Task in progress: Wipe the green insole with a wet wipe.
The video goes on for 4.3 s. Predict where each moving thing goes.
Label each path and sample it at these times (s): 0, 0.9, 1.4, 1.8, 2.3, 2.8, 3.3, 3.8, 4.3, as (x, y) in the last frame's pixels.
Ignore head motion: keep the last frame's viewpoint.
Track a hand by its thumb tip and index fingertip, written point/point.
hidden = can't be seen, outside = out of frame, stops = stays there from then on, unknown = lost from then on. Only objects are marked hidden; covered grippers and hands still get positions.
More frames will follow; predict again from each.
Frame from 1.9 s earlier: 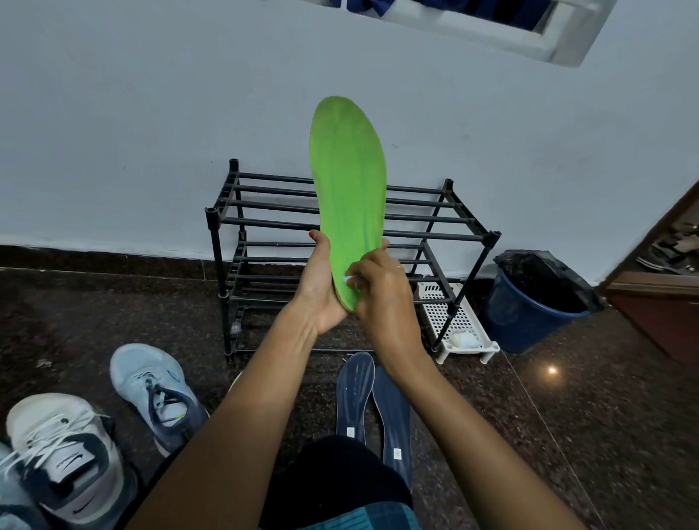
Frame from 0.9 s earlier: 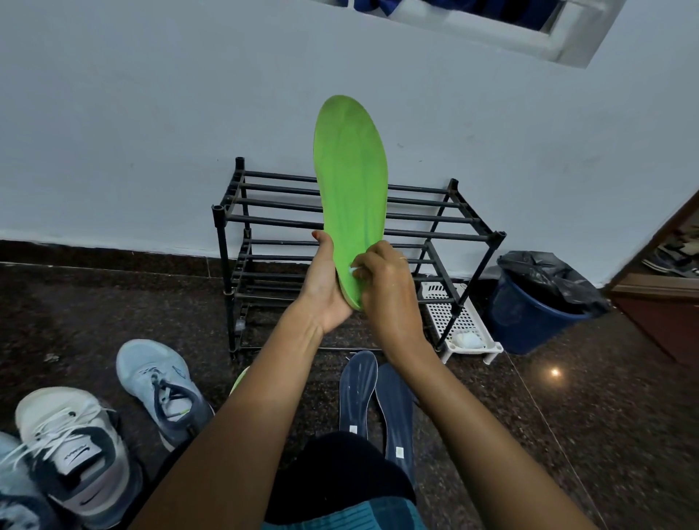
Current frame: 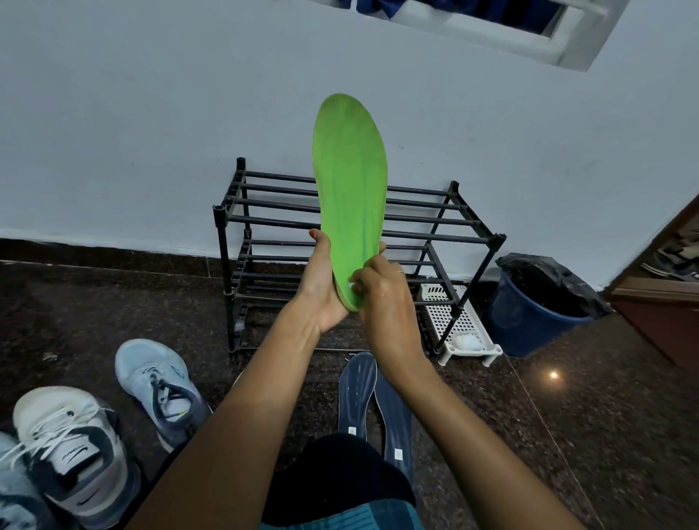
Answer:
green insole: (352, 200) (351, 205) (354, 202) (348, 201) (342, 195) (340, 196) (346, 198) (346, 199) (360, 185)
crumpled white wet wipe: hidden hidden hidden hidden hidden hidden (365, 279) (373, 263) hidden
left hand: (318, 226)/(381, 243) (319, 226)/(381, 242) (319, 226)/(381, 244) (315, 225)/(378, 239) (310, 222)/(375, 234) (309, 222)/(373, 232) (367, 252)/(385, 240) (363, 283)/(363, 240) (354, 282)/(365, 253)
right hand: (365, 300)/(354, 292) (368, 297)/(353, 293) (373, 306)/(359, 299) (377, 319)/(361, 308) (381, 312)/(367, 303) (382, 312)/(364, 301) (374, 280)/(364, 273) (378, 261)/(375, 255) (385, 304)/(368, 293)

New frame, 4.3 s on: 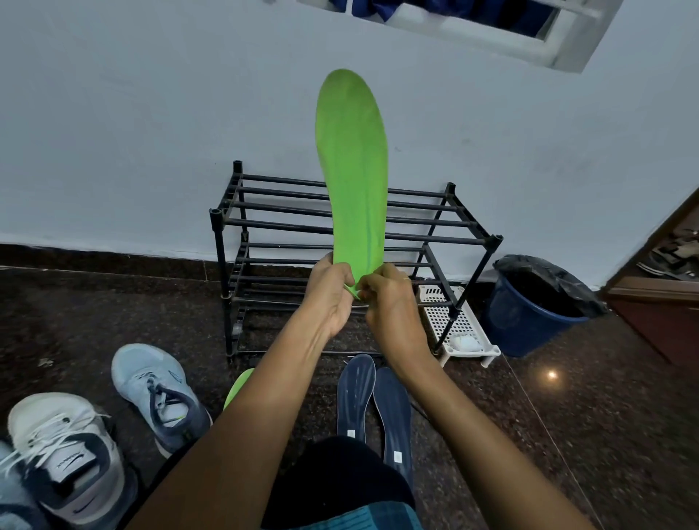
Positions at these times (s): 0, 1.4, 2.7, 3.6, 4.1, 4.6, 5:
green insole: (356, 188) (335, 203) (378, 244) (374, 242) (369, 241) (363, 241) (356, 244)
crumpled white wet wipe: hidden (363, 287) (340, 327) hidden hidden hidden hidden
left hand: (351, 285)/(362, 256) (350, 293)/(364, 270) (319, 275)/(354, 278) (317, 274)/(346, 274) (319, 277)/(350, 277) (334, 288)/(347, 278) (332, 288)/(339, 276)
right hand: (383, 307)/(365, 295) (381, 288)/(366, 281) (338, 326)/(332, 316) (359, 343)/(342, 337) (355, 338)/(337, 334) (363, 324)/(344, 317) (369, 308)/(354, 300)

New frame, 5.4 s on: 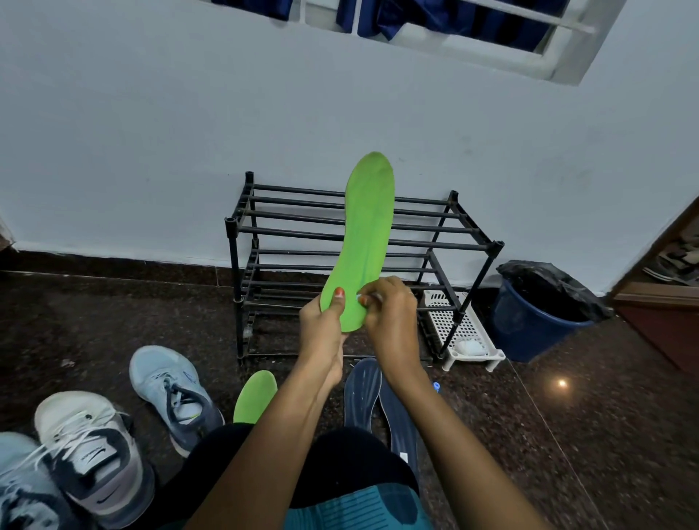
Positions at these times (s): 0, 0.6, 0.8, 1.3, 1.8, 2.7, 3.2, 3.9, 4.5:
green insole: (365, 242) (359, 240) (342, 269) (360, 253) (354, 248) (304, 276) (300, 269) stops
crumpled white wet wipe: hidden (356, 296) (360, 292) (363, 291) (344, 299) (367, 312) (362, 302) hidden hidden
left hand: (342, 289)/(349, 278) (340, 290)/(347, 277) (339, 294)/(347, 284) (345, 294)/(353, 284) (339, 293)/(349, 284) (346, 295)/(338, 287) (349, 295)/(342, 290) (342, 297)/(337, 292) (336, 288)/(341, 287)
right hand: (372, 300)/(361, 295) (368, 297)/(356, 294) (369, 292)/(358, 289) (373, 292)/(361, 289) (353, 300)/(342, 300) (364, 310)/(362, 308) (368, 301)/(363, 300) (359, 311)/(345, 304) (358, 306)/(343, 299)

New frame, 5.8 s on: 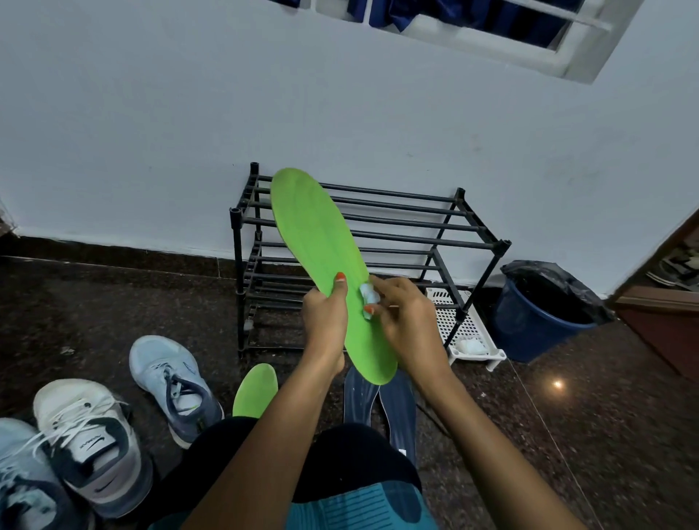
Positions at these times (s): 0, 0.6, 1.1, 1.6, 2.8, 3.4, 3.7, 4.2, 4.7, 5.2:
green insole: (334, 269) (351, 280) (344, 273) (329, 264) (339, 269) (342, 273) (347, 279) (346, 280) (339, 272) (338, 270)
crumpled white wet wipe: (369, 296) (368, 284) (364, 287) (352, 302) (356, 296) (360, 294) (363, 285) stops
left hand: (341, 273)/(353, 279) (359, 287)/(371, 285) (353, 282)/(363, 281) (340, 278)/(348, 274) (345, 283)/(352, 283) (347, 283)/(354, 285) (349, 286)/(357, 285) (349, 286)/(356, 286) (340, 283)/(347, 283) (343, 284)/(349, 283)
right hand: (371, 300)/(366, 275) (380, 282)/(368, 274) (374, 282)/(362, 280) (359, 294)/(349, 296) (373, 300)/(355, 288) (374, 293)/(359, 287) (376, 287)/(361, 284) (375, 285)/(361, 281) (365, 282)/(355, 285) (367, 282)/(359, 282)

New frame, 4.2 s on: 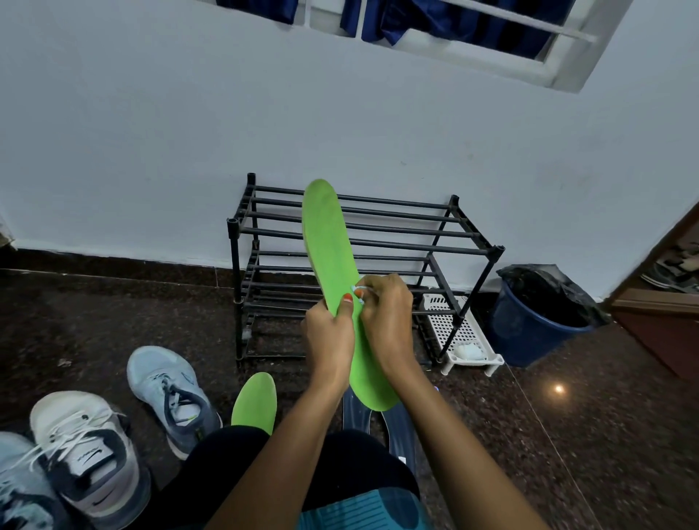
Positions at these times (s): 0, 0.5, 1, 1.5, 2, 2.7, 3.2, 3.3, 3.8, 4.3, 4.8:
green insole: (342, 287) (335, 280) (334, 278) (338, 285) (346, 288) (337, 282) (340, 283) (333, 276) (343, 282) (327, 276) (329, 280)
crumpled white wet wipe: (359, 293) (355, 295) (359, 297) (360, 295) (363, 291) (353, 292) (359, 292) (351, 303) (365, 298) (388, 293) (357, 311)
left hand: (345, 294)/(352, 294) (336, 291)/(342, 291) (338, 292)/(345, 291) (345, 297)/(352, 294) (349, 293)/(359, 294) (339, 288)/(350, 290) (343, 290)/(351, 290) (333, 285)/(341, 288) (347, 292)/(354, 292) (332, 283)/(338, 283) (336, 290)/(342, 287)
right hand: (370, 292)/(357, 289) (360, 290)/(350, 292) (363, 289)/(354, 290) (366, 288)/(358, 287) (368, 288)/(359, 285) (358, 287)/(350, 286) (363, 288)/(355, 285) (357, 298)/(348, 295) (369, 292)/(363, 288) (385, 287)/(387, 280) (358, 312)/(356, 290)

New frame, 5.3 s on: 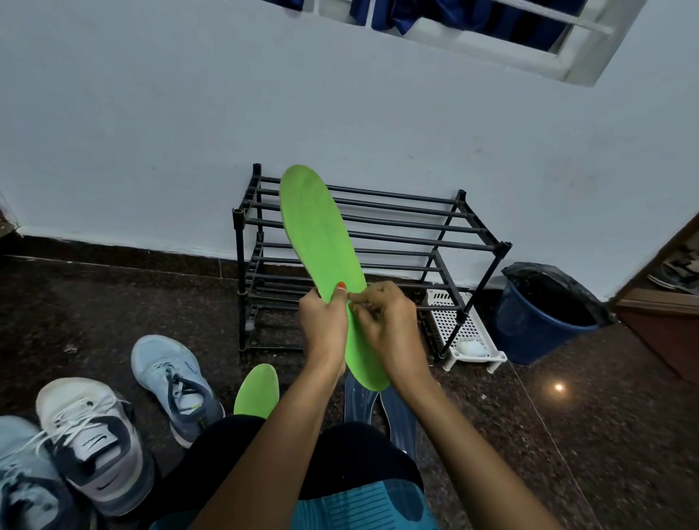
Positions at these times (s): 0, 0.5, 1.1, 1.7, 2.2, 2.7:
left hand: (341, 285)/(347, 281) (348, 287)/(356, 283) (341, 278)/(348, 280) (331, 276)/(336, 278) (339, 273)/(344, 271) (340, 268)/(341, 263)
right hand: (359, 304)/(350, 296) (367, 291)/(361, 286) (359, 294)/(350, 287) (356, 308)/(349, 301) (362, 277)/(360, 270) (372, 272)/(368, 266)

